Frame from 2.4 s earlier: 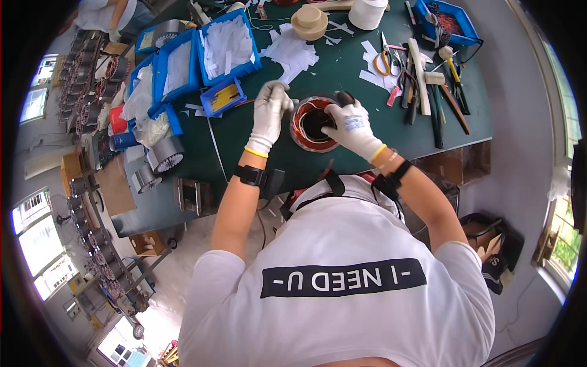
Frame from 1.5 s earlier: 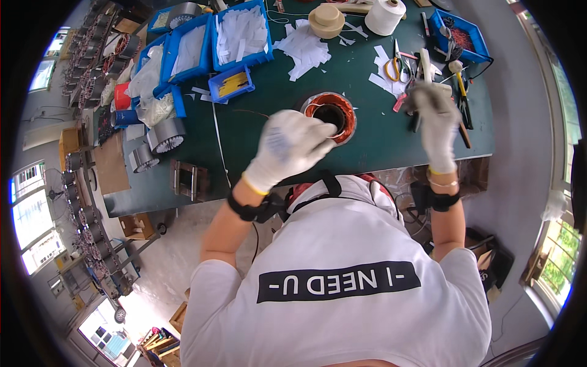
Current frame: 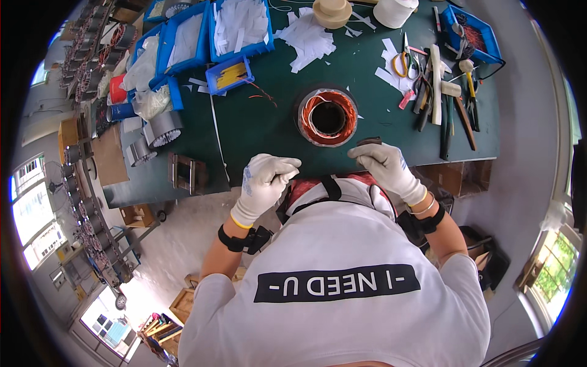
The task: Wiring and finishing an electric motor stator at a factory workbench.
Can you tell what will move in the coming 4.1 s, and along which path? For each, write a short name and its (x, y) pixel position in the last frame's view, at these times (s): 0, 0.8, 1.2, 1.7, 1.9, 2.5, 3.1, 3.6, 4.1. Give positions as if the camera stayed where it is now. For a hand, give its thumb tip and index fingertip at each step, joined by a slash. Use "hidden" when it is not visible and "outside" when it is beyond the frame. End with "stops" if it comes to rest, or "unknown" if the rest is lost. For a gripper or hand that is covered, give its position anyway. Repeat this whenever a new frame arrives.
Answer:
left hand: (291, 169)/(288, 168) (269, 90)/(275, 97) (176, 93)/(187, 91) (270, 126)/(259, 113) (262, 132)/(251, 120) (266, 144)/(259, 132) (276, 137)/(270, 123) (285, 127)/(280, 115) (291, 127)/(285, 115)
right hand: (364, 156)/(355, 151) (382, 93)/(374, 89) (485, 175)/(485, 163) (355, 198)/(358, 193) (348, 189)/(349, 183) (348, 194)/(348, 189) (360, 185)/(359, 180) (366, 178)/(366, 171) (379, 177)/(379, 169)

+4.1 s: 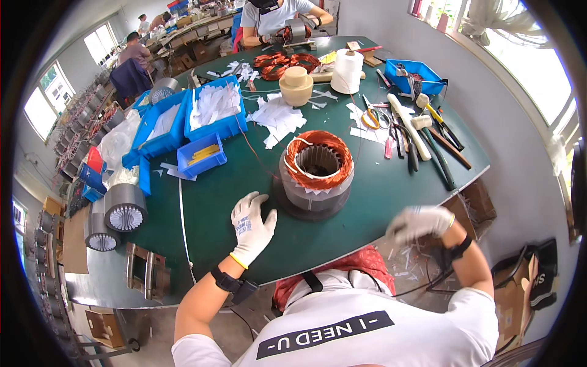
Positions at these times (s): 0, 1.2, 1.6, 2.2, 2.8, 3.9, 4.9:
white insulation paper strip: (363, 134) (368, 185) (389, 228) (362, 194) (338, 233) (315, 214) (351, 148)
left hand: (272, 213)/(264, 198) (321, 208)/(306, 175) (306, 249)/(302, 239) (322, 207)/(306, 155) (313, 185)/(299, 169) (316, 185)/(298, 169) (304, 131)/(310, 130)
right hand: (396, 242)/(392, 237) (377, 195)/(366, 180) (391, 229)/(389, 223) (370, 185)/(355, 176) (341, 221)/(333, 213) (327, 185)/(328, 188) (340, 130)/(339, 132)

